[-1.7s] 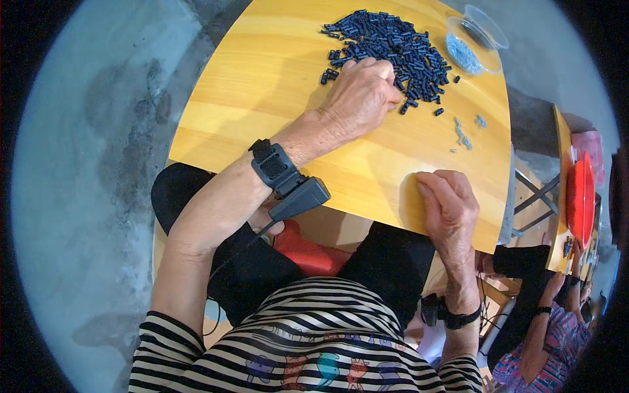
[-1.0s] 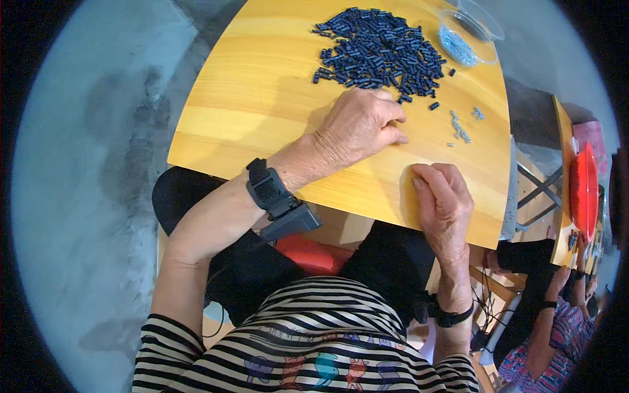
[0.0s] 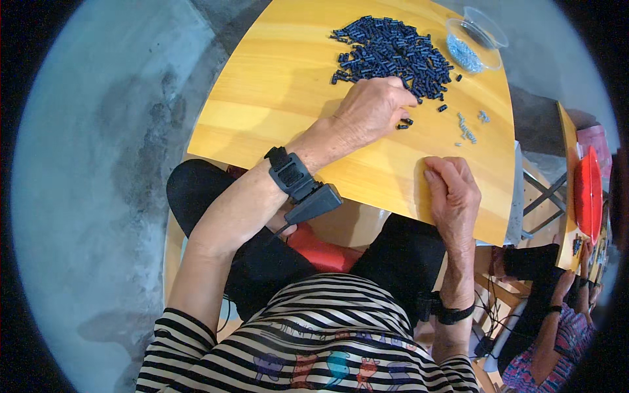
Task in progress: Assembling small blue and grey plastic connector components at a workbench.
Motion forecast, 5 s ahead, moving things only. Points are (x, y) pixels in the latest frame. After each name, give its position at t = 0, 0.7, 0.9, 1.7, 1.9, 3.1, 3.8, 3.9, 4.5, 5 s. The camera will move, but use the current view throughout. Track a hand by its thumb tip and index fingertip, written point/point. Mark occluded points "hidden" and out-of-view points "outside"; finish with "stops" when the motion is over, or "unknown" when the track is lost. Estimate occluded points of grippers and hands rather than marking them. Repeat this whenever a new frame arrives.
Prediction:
dark blue connector shell: (407, 121) (406, 118) (405, 135) (402, 158) (403, 168) (396, 157) (399, 163) (397, 163) (396, 170) (390, 164)
small grey connector insert: (457, 144) (457, 144) (457, 144) (457, 144) (457, 144) hidden (422, 159) (421, 163) (405, 167) (404, 164)
left hand: (408, 111)/(407, 104) (401, 123)/(404, 115) (399, 137)/(407, 128) (384, 148)/(397, 147) (384, 162)/(395, 162) (391, 160)/(395, 159) (390, 167)/(399, 161) (387, 167)/(396, 161) (386, 172)/(394, 167) (385, 167)/(390, 165)
right hand: (433, 172)/(434, 165) (437, 173)/(438, 162) (437, 173)/(437, 162) (396, 166)/(407, 159) (405, 174)/(410, 170) (465, 148)/(465, 141) (426, 162)/(414, 151) (426, 162)/(415, 152) (405, 166)/(403, 160) (399, 165)/(397, 156)

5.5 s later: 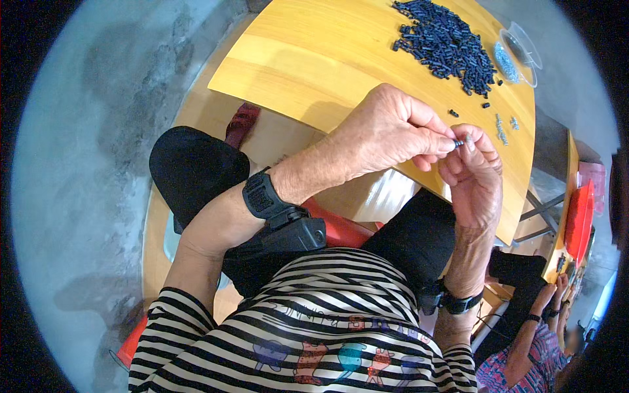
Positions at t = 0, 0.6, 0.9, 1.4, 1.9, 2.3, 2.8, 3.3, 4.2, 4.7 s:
dark blue connector shell: (455, 143) (452, 144) (447, 145) (439, 149) (435, 138) (436, 121) (439, 122) (440, 123) (441, 125) (443, 118)
dark blue connector shell: (453, 113) (453, 113) (453, 113) (453, 113) (453, 113) (477, 103) (455, 111) (452, 119) (451, 124) (448, 118)
small grey connector insert: (460, 143) (455, 143) (452, 142) (445, 140) (438, 138) (438, 121) (442, 120) hidden hidden hidden
left hand: (450, 142)/(449, 144) (450, 146)/(449, 151) (448, 138)/(447, 146) (440, 154)/(437, 159) (429, 139)/(429, 139) (428, 123)/(430, 120) (432, 124)/(435, 120) unknown
right hand: (469, 141)/(455, 130) (459, 142)/(452, 129) (459, 135)/(453, 124) (448, 145)/(444, 138) (465, 114)/(466, 106) (480, 104)/(473, 99) (470, 120)/(456, 99) (464, 121)/(451, 107) (457, 123)/(450, 114) (448, 116)/(444, 110)

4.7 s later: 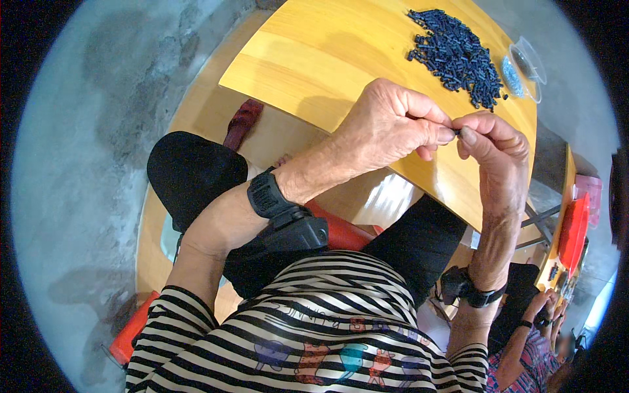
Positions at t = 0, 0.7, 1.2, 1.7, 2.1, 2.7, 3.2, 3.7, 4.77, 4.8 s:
dark blue connector shell: (454, 132) (455, 123) (455, 129) (453, 119) (447, 117) (446, 120) (447, 116) (455, 117) (450, 129) (450, 129)
dark blue connector shell: (460, 133) (464, 114) (464, 120) (459, 112) (457, 107) (458, 110) (456, 108) (464, 116) (455, 130) (455, 130)
left hand: (449, 137)/(450, 135) (454, 108)/(459, 115) (453, 112)/(457, 123) (451, 110)/(452, 114) (443, 99)/(450, 109) (443, 99)/(449, 112) (444, 106)/(447, 109) (457, 123)/(456, 118) (448, 134)/(449, 126) (447, 133)/(448, 125)
right hand: (460, 130)/(456, 124) (482, 111)/(463, 101) (480, 110)/(461, 99) (477, 108)/(460, 100) (472, 100)/(455, 90) (469, 97)/(452, 92) (467, 103)/(451, 93) (477, 112)/(461, 101) (457, 126)/(453, 119) (455, 126)/(452, 119)

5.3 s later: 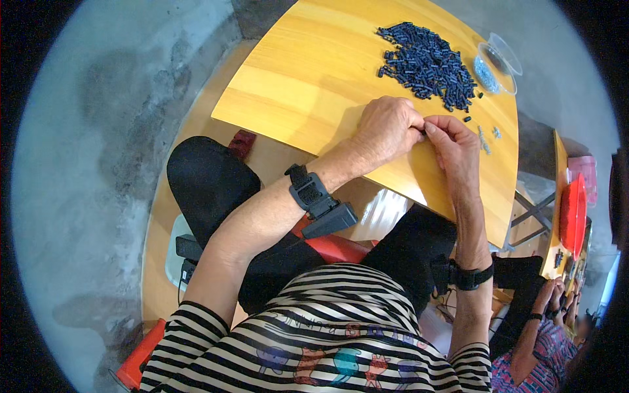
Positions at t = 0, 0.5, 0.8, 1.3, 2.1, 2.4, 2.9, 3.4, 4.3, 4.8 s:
dark blue connector shell: (422, 132) (422, 132) (423, 134) hidden hidden hidden hidden (418, 146) hidden hidden
dark blue connector shell: (425, 133) (427, 131) (428, 133) hidden hidden hidden hidden (423, 145) hidden hidden
left hand: (421, 136)/(419, 129) (420, 135)/(417, 129) (420, 139)/(420, 132) (412, 134)/(412, 136) (410, 140)/(413, 137) (412, 139)/(415, 133) (420, 141)/(419, 140) (420, 150)/(414, 148) (413, 128)/(409, 124) (430, 98)/(429, 96)
right hand: (429, 126)/(425, 124) (476, 101)/(459, 98) (466, 61)/(430, 55) (435, 66)/(402, 70) (416, 74)/(389, 82) (430, 74)/(387, 84) (441, 80)/(418, 80) (428, 109)/(423, 99) (525, 209)/(525, 206) (536, 180)/(535, 172)

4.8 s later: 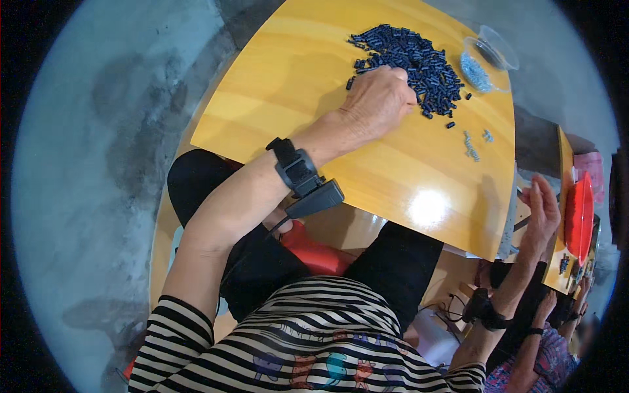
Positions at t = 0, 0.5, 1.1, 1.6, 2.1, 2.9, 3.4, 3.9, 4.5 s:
dark blue connector shell: hidden hidden hidden (190, 61) (230, 54) (329, 54) hidden hidden (412, 144)
left hand: (408, 106)/(407, 104) (407, 109)/(401, 107) (377, 140)/(373, 133) (190, 62)/(189, 52) (333, 79)/(336, 70) (333, 71)/(333, 59) (325, 57)/(323, 54) (377, 104)/(384, 104) (411, 151)/(410, 145)
right hand: (535, 186)/(535, 177) (493, 167)/(490, 160) (451, 162)/(451, 154) (431, 142)/(430, 130) (409, 127)/(406, 114) (432, 148)/(433, 134) (435, 152)/(436, 140) (469, 192)/(472, 182) (474, 159)/(476, 155)

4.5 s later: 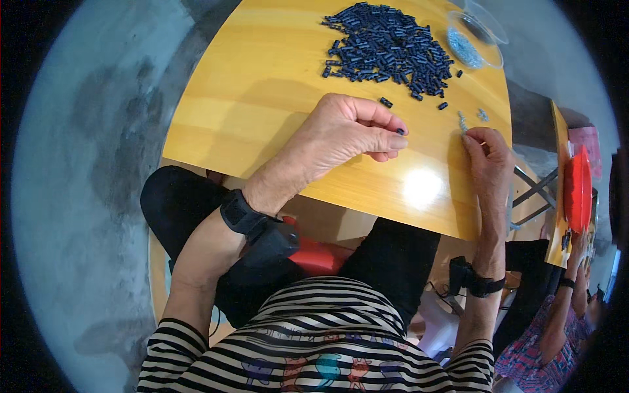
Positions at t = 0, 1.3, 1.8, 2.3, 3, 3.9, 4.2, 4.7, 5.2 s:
dark blue connector shell: (401, 132) (390, 112) (392, 119) (395, 120) (410, 128) (408, 135) (407, 136) (412, 143) (411, 143)
left hand: (400, 140)/(399, 132) (387, 119)/(389, 116) (392, 128)/(390, 118) (393, 129)/(392, 119) (404, 132)/(407, 130) (396, 140)/(406, 135) (394, 140)/(402, 134) (404, 148)/(409, 141) (410, 149)/(410, 142)
right hand: (470, 140)/(472, 136) (463, 143)/(464, 142) (455, 139)/(457, 138) (459, 139)/(460, 136) (455, 140)/(453, 137) (443, 144)/(428, 137) (439, 142)/(423, 133) (436, 143)/(425, 135) (444, 141)/(434, 138)

